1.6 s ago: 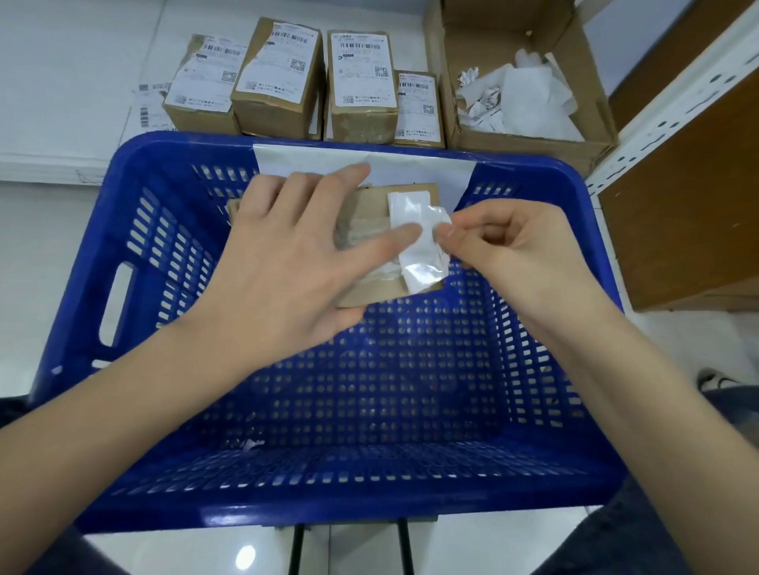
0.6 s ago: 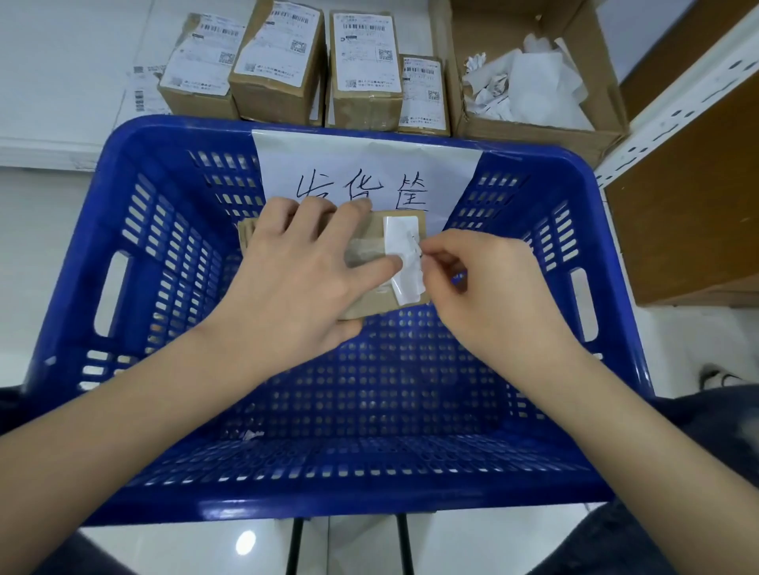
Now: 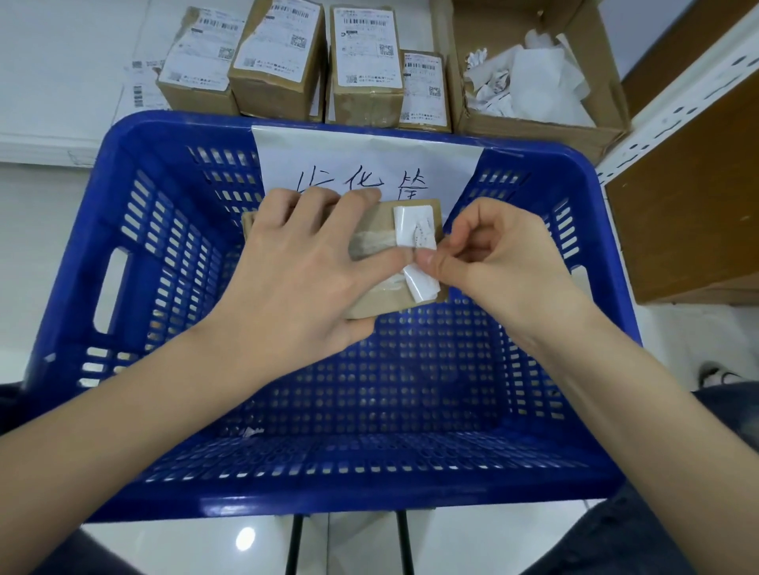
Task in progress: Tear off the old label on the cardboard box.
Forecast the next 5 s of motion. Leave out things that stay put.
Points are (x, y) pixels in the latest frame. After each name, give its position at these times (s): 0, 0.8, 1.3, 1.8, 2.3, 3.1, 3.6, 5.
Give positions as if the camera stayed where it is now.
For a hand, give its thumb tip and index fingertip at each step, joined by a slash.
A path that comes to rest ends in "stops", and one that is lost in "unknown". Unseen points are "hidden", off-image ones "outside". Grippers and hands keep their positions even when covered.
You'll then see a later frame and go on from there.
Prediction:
small taped cardboard box: (349, 258) (341, 257) (332, 252) (338, 258) (341, 257) (335, 257) (319, 230) (322, 237)
crumpled old white label: (417, 251) (408, 254) (398, 248) (401, 251) (402, 249) (407, 247) (409, 222) (404, 231)
left hand: (360, 308)/(388, 244) (345, 316)/(372, 237) (344, 309)/(351, 227) (363, 303)/(358, 232) (367, 289)/(348, 221) (370, 301)/(340, 195) (345, 286)/(375, 196) (342, 299)/(378, 220)
right hand: (412, 253)/(449, 246) (408, 228)/(414, 236) (400, 247)/(402, 233) (408, 247)/(411, 246) (396, 241)/(403, 250) (421, 232)/(416, 248) (428, 212)/(419, 215) (404, 237)/(408, 227)

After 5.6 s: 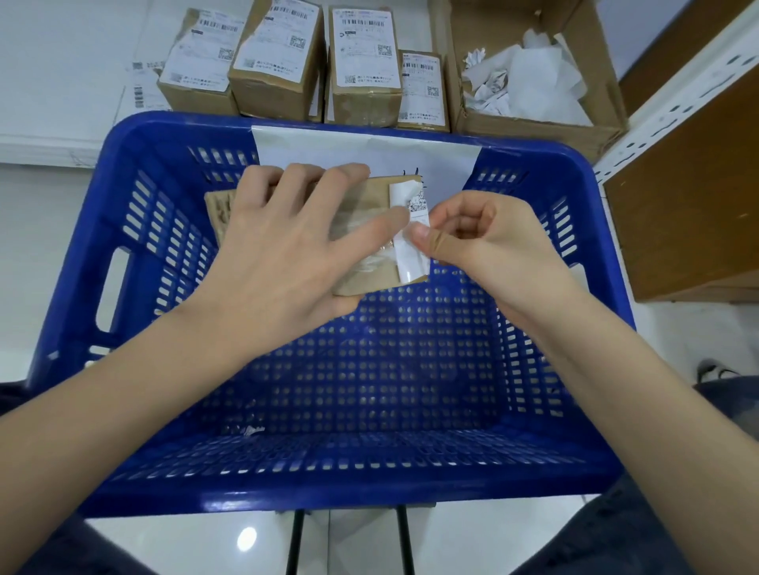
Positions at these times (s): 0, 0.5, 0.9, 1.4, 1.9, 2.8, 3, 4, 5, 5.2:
small taped cardboard box: (325, 237) (307, 223) (318, 241) (328, 248) (324, 250) (323, 248) (324, 244) (329, 242) (320, 225) (315, 221)
crumpled old white label: (410, 229) (394, 215) (399, 229) (415, 245) (406, 243) (399, 231) (398, 226) (418, 235) (438, 221) (451, 208)
left hand: (348, 289)/(384, 199) (344, 277)/(380, 177) (349, 288)/(380, 199) (358, 289)/(359, 205) (351, 289)/(348, 214) (349, 296)/(350, 219) (351, 292)/(352, 211) (372, 274)/(352, 204) (362, 274)/(343, 180) (360, 272)/(341, 171)
right hand: (405, 228)/(420, 233) (402, 234)/(398, 244) (405, 239)/(416, 254) (415, 216)/(421, 229) (402, 237)/(417, 243) (412, 266)/(412, 256) (391, 238)/(400, 226) (413, 224)/(419, 232) (440, 200)/(426, 213) (458, 190)/(435, 199)

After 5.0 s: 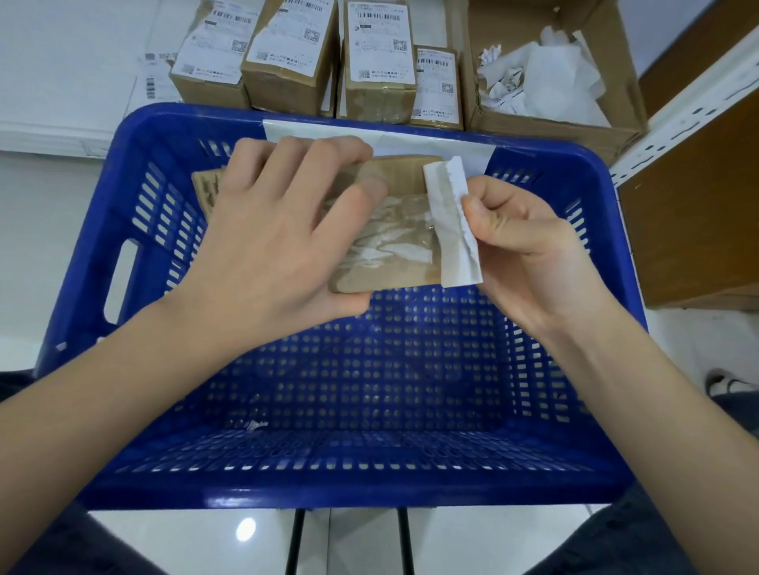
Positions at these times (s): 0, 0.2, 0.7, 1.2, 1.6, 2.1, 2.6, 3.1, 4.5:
small taped cardboard box: (332, 223) (328, 218) (334, 234) (338, 234) (341, 243) (330, 231) (330, 232) (329, 231) (343, 245)
crumpled old white label: (453, 222) (467, 209) (415, 227) (417, 218) (415, 228) (394, 213) (405, 216) (380, 217) (408, 240)
left hand: (372, 274)/(357, 178) (371, 272)/(355, 168) (374, 274)/(360, 186) (383, 272)/(360, 182) (388, 272)/(364, 205) (369, 260)/(347, 200) (371, 267)/(348, 203) (378, 268)/(344, 215) (367, 294)/(366, 178)
right hand: (457, 201)/(441, 214) (476, 191)/(451, 199) (428, 220)/(428, 222) (422, 204)/(427, 203) (423, 214)/(433, 226) (406, 239)/(397, 198) (404, 229)/(409, 230) (403, 243)/(403, 245) (415, 252)/(405, 219)

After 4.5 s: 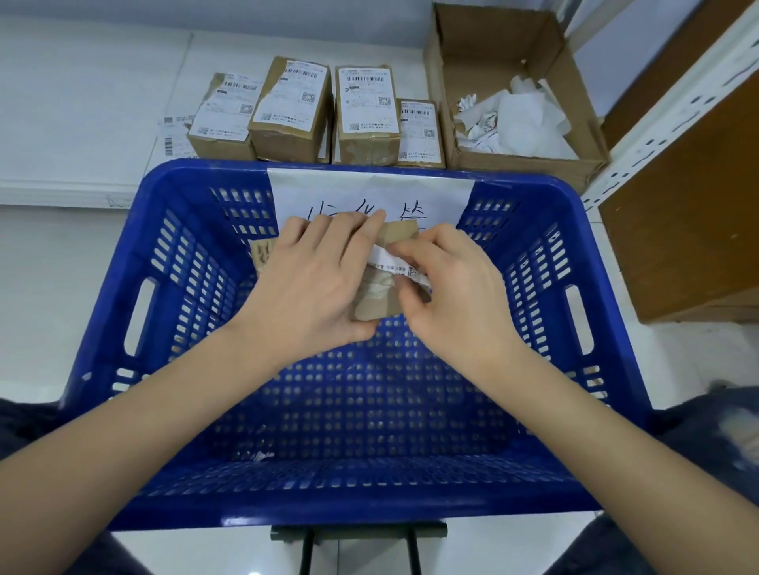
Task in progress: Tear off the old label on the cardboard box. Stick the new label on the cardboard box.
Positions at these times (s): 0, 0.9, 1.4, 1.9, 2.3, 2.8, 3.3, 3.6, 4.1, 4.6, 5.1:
small taped cardboard box: (339, 273) (363, 254) (391, 201) (416, 194) (422, 207) (410, 210) (393, 208) (384, 214) (360, 231) (351, 242) (350, 221)
crumpled old white label: (396, 266) (422, 252) (508, 149) (526, 105) (494, 127) (490, 118) hidden hidden hidden hidden hidden
left hand: (363, 316)/(357, 214) (382, 309)/(389, 198) (408, 260)/(406, 165) (438, 235)/(433, 163) (448, 241)/(446, 170) (438, 242)/(435, 174) (417, 245)/(418, 167) (412, 259)/(419, 161) (335, 287)/(334, 165) (313, 291)/(332, 181) (314, 228)/(295, 118)
right hand: (403, 276)/(393, 247) (431, 266)/(433, 246) (520, 155)/(514, 122) (531, 108)/(526, 84) (508, 125)/(503, 116) (504, 134)/(505, 129) (449, 234)/(436, 144) (424, 259)/(419, 141) (412, 279)/(395, 168) (376, 303)/(348, 205) (352, 274)/(358, 183)

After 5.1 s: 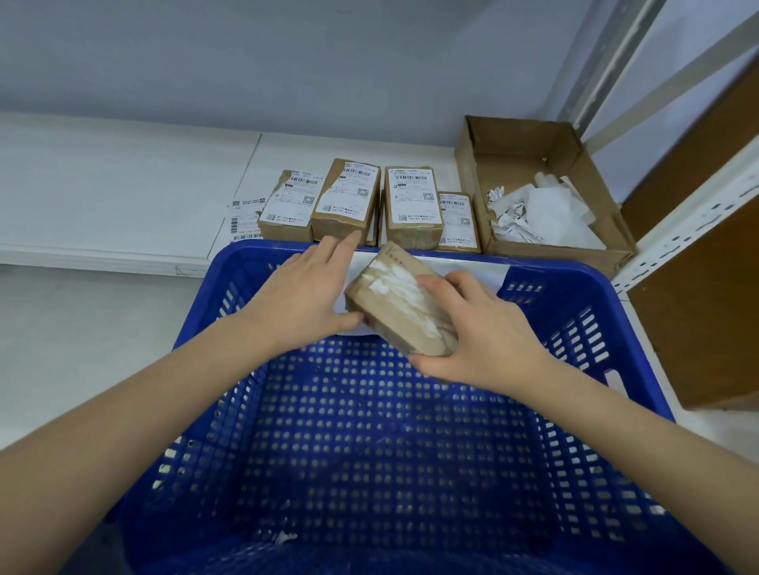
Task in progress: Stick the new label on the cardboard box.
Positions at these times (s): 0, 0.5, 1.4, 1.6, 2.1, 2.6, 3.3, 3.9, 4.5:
small taped cardboard box: (406, 306) (369, 293) (306, 261) (292, 261) (290, 269) (309, 278) (384, 284) (494, 348) (480, 374)
new printed shipping label: (244, 219) (244, 219) (242, 220) (246, 220) (246, 220) (232, 214) (253, 155) (432, 289) (449, 309)
left hand: (372, 311)/(364, 219) (341, 290)/(324, 238) (231, 230)/(220, 231) (245, 229)/(223, 235) (246, 239)/(227, 237) (220, 221)/(210, 220) (221, 174)/(209, 170) (376, 299)/(385, 307) (410, 332)/(415, 334)
right hand: (406, 355)/(413, 273) (346, 324)/(378, 262) (284, 288)/(322, 228) (272, 287)/(309, 229) (272, 295)/(306, 240) (289, 305)/(324, 250) (365, 316)/(405, 247) (467, 373)/(505, 299) (432, 380)/(480, 303)

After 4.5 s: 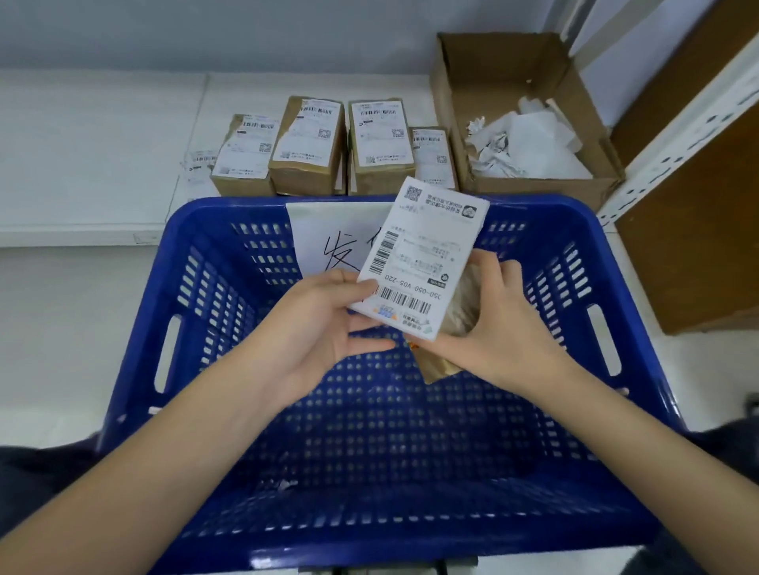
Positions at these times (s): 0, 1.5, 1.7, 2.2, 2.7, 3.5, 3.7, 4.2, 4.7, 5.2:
small taped cardboard box: (454, 322) (420, 253) (423, 250) (427, 300) (420, 301) (417, 305) (412, 306) (411, 317) stops
new printed shipping label: (420, 257) (373, 307) (383, 291) (365, 264) (376, 222) (373, 230) (370, 240) stops
left hand: (377, 285)/(383, 287) (337, 263)/(354, 259) (357, 258)/(345, 234) (332, 220)/(328, 216) (356, 248)/(359, 246) (352, 250)/(338, 241) (369, 265)/(338, 223) (411, 293)/(409, 289) (403, 288)/(408, 289) (393, 288)/(395, 292)
right hand: (403, 333)/(453, 248) (431, 272)/(423, 276) (438, 269)/(430, 267) (421, 294)/(418, 295) (429, 279)/(419, 280) (424, 289)/(415, 287) (416, 295)/(411, 294) (410, 303)/(404, 299) stops

